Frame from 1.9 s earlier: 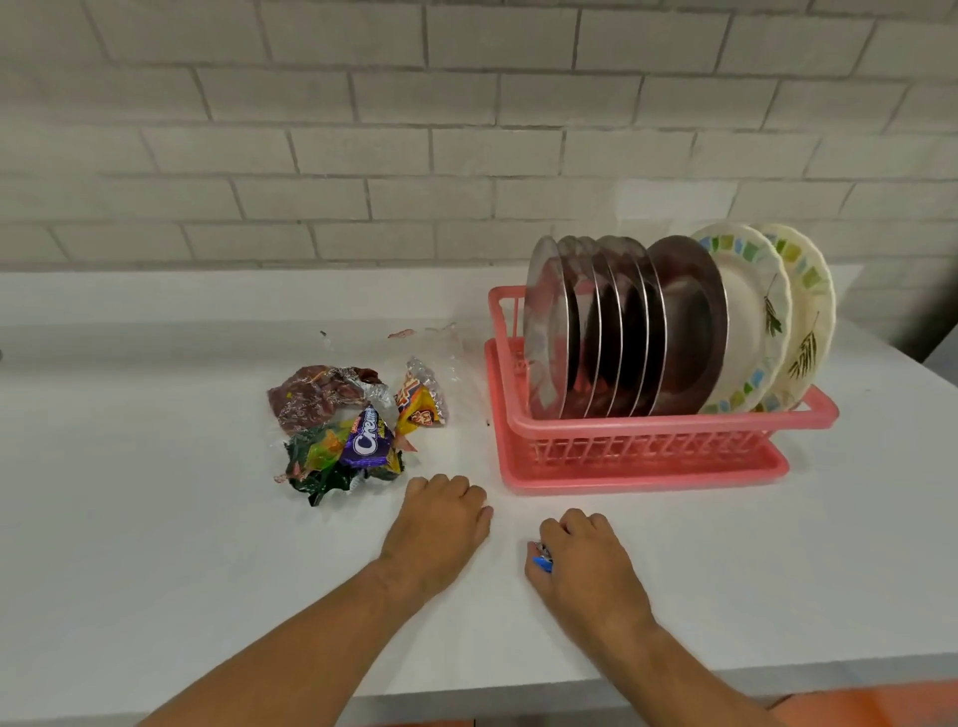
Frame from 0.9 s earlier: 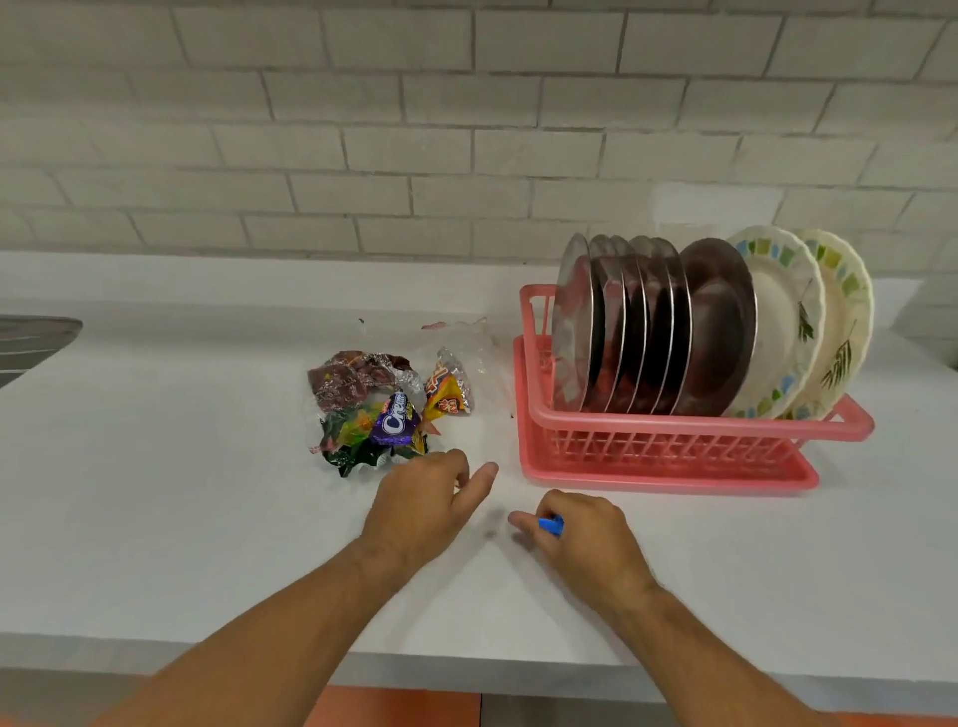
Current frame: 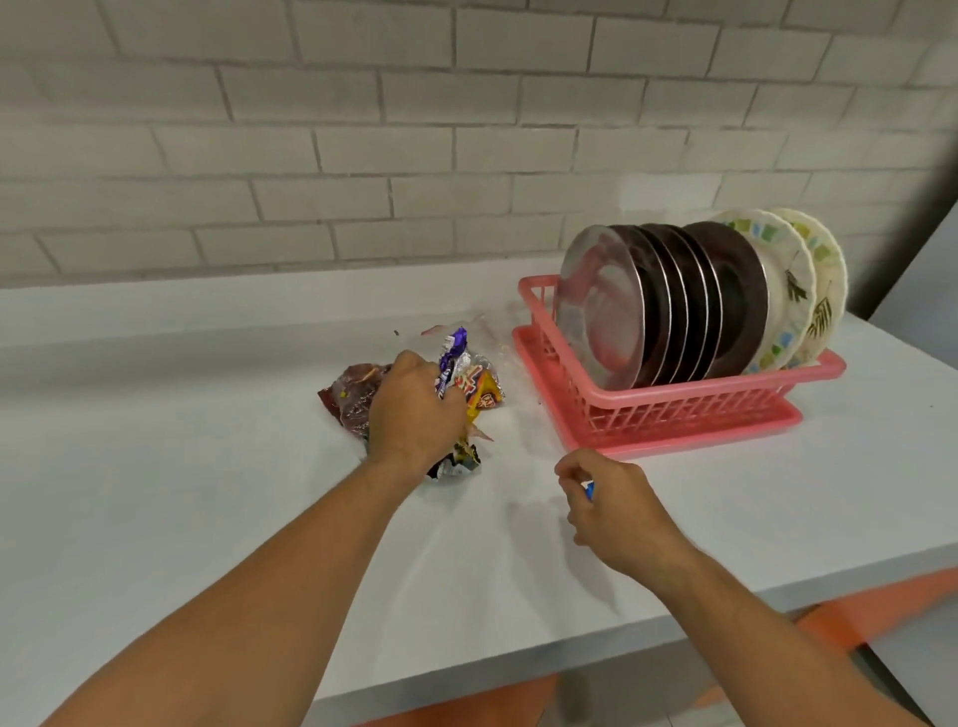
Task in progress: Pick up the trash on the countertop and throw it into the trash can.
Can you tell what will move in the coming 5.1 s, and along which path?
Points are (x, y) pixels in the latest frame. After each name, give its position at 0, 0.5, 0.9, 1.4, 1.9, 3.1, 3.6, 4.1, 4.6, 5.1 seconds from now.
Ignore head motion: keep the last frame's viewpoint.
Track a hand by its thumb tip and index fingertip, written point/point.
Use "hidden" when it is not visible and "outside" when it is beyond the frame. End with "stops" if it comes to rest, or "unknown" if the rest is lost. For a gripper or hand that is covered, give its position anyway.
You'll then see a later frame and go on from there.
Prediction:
blue snack wrapper: (588, 489) (677, 539) (798, 694) outside outside outside stops
purple candy wrapper: (452, 360) (523, 457) (709, 673) outside outside outside stops
green and yellow snack bag: (454, 457) (454, 457) (454, 457) (454, 457) (454, 457) (454, 457) (454, 457) (454, 457) (454, 457) (415, 444)
small pinkish clear plastic wrapper: (359, 396) (359, 396) (359, 396) (359, 396) (359, 396) (359, 396) (359, 396) (359, 396) (414, 390) (421, 394)
left hand: (447, 386)/(442, 400) (541, 461)/(552, 483) (734, 670)/(746, 670) outside outside outside outside/(686, 671) (481, 499)/(484, 490) (417, 393)/(407, 352) (412, 399)/(410, 368)
right hand: (569, 484)/(554, 477) (636, 519)/(650, 526) (763, 682)/(813, 721) outside outside outside (763, 717)/(723, 668) (557, 557)/(543, 522) (437, 464)/(449, 456) (403, 456)/(444, 436)

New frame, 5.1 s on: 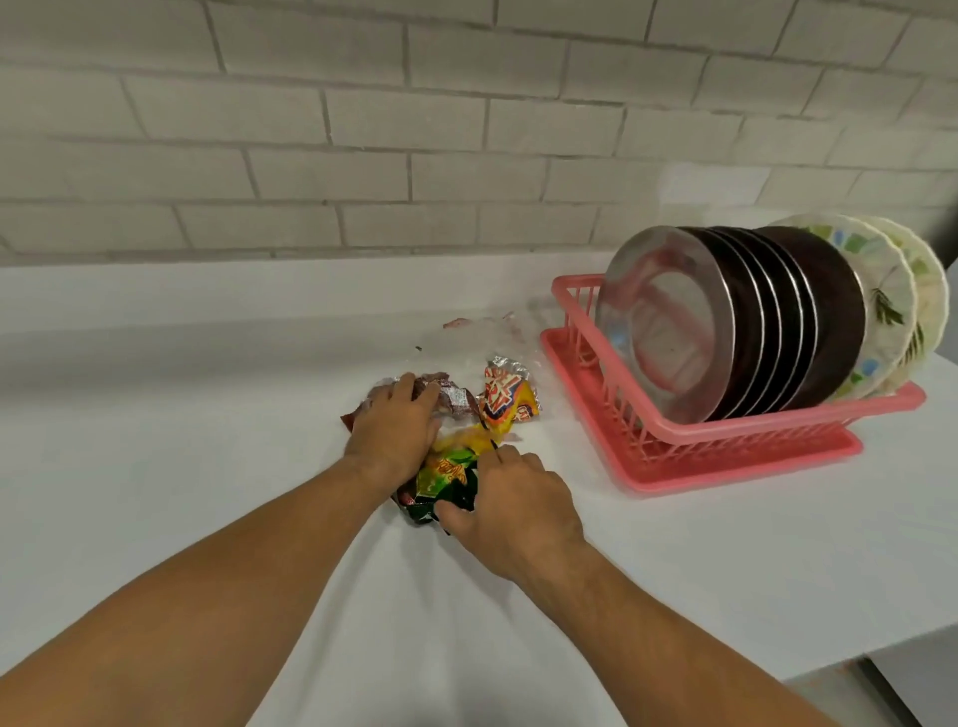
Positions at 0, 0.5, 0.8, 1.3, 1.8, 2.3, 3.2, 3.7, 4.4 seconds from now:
green and yellow snack bag: (448, 475) (481, 496) (505, 500) (531, 518) (628, 529) (897, 629) outside outside outside
small pinkish clear plastic wrapper: (442, 405) (449, 377) (438, 407) (475, 431) (553, 522) (812, 653) hidden hidden outside
left hand: (439, 417)/(434, 380) (407, 365)/(425, 321) (410, 332)/(433, 327) (453, 371)/(454, 390) (566, 395)/(524, 435) (696, 568)/(749, 573) outside outside outside
right hand: (439, 495)/(482, 467) (512, 529)/(501, 470) (490, 548)/(519, 496) (557, 542)/(548, 513) (646, 535)/(628, 536) (833, 617)/(860, 632) outside outside outside

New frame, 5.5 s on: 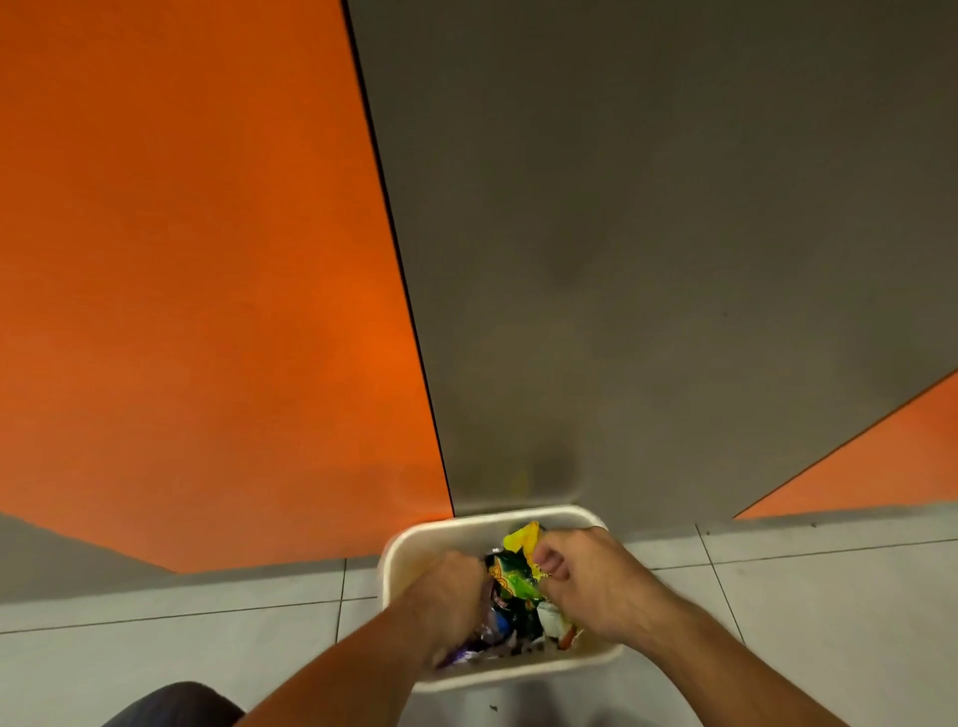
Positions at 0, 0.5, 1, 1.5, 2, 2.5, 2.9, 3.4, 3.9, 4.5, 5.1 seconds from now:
green and yellow snack bag: (519, 570) (556, 584) stops
small pinkish clear plastic wrapper: (488, 595) (438, 609) stops
left hand: (478, 602)/(475, 608) (451, 536)/(451, 526) unknown
right hand: (540, 578)/(528, 562) (532, 537)/(522, 530) unknown

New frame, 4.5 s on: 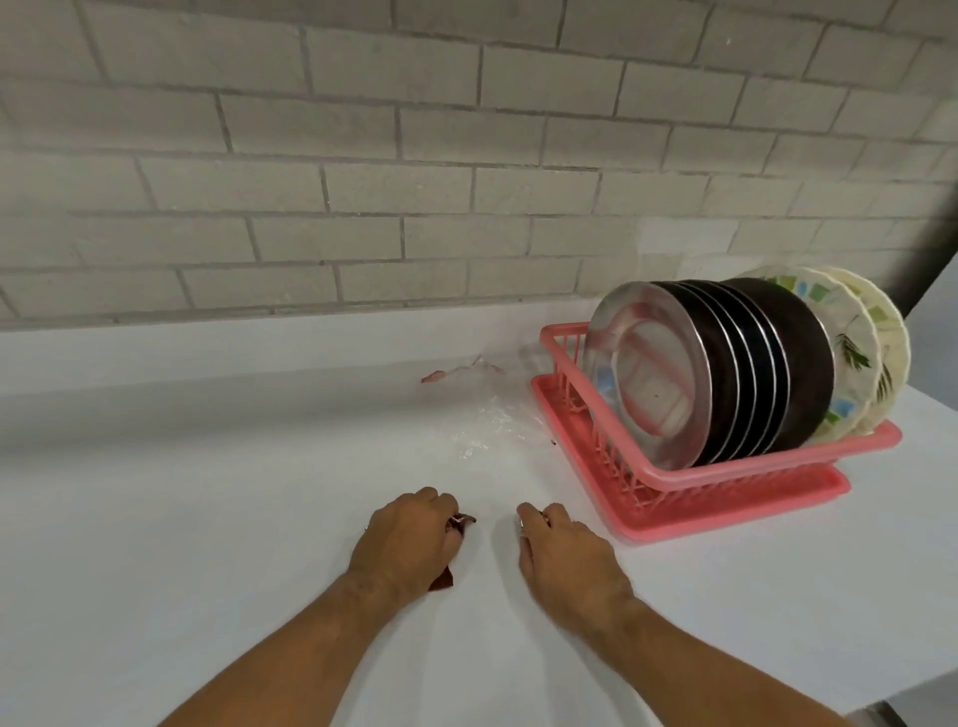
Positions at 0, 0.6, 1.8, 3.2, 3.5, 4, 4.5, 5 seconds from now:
dark maroon snack wrapper: (454, 540) (672, 697) outside outside outside outside outside outside
yellow and silver snack wrapper: (522, 523) (770, 642) outside outside outside outside stops
left hand: (457, 514)/(453, 507) (620, 624)/(616, 658) outside outside outside outside outside outside
right hand: (528, 531)/(523, 508) (765, 653)/(805, 675) outside outside outside outside outside outside

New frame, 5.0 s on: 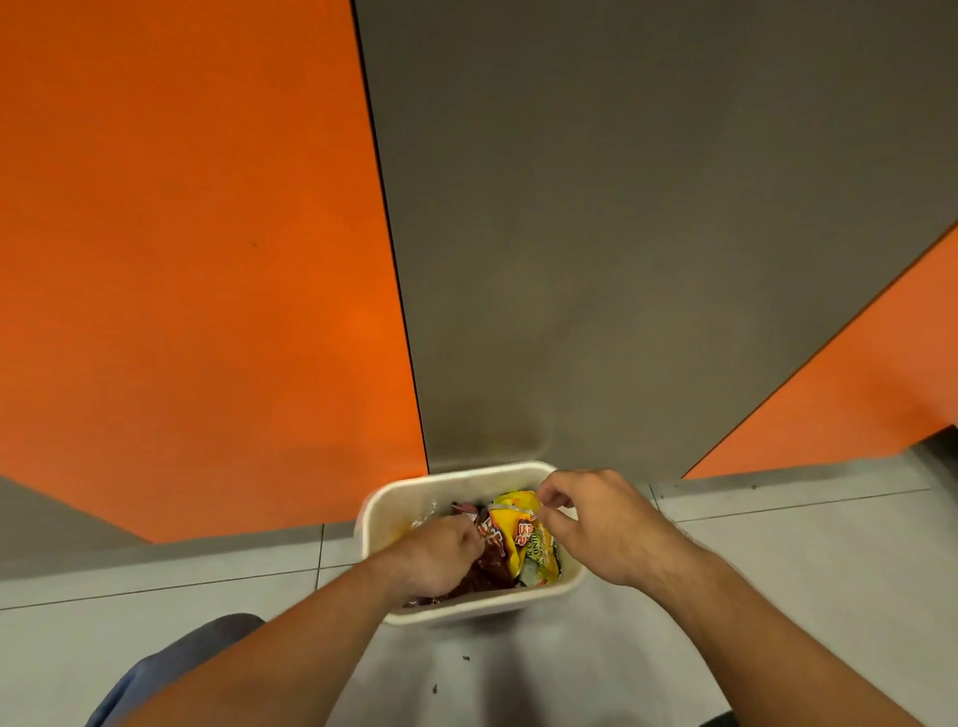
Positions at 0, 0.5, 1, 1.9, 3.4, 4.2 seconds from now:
left hand: (477, 536)/(471, 556) (517, 390)/(509, 353) unknown
right hand: (536, 504)/(534, 499) (581, 406)/(576, 392) unknown

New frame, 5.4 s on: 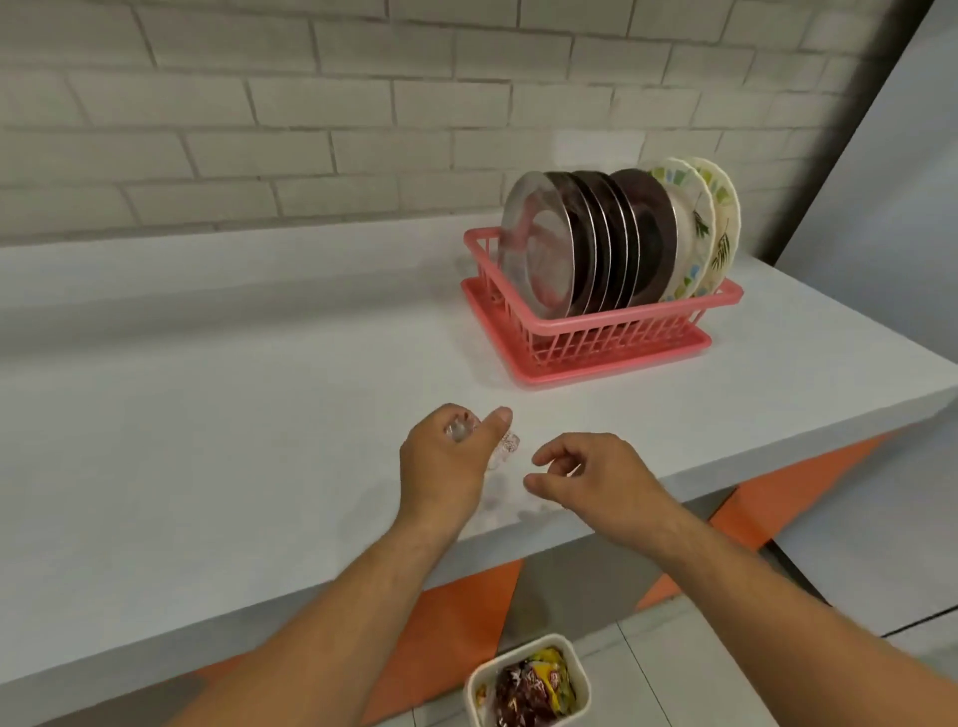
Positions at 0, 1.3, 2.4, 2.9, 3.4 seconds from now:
clear plastic bag with red strip: (482, 439) (567, 690) (520, 692) (541, 698) (547, 697)
left hand: (505, 405)/(483, 440) (554, 694)/(538, 695) (533, 709)/(529, 719) outside/(520, 698) outside/(524, 685)
right hand: (522, 478)/(530, 471) (603, 694)/(598, 684) (563, 688)/(556, 687) (552, 702)/(551, 685) (557, 702)/(553, 675)

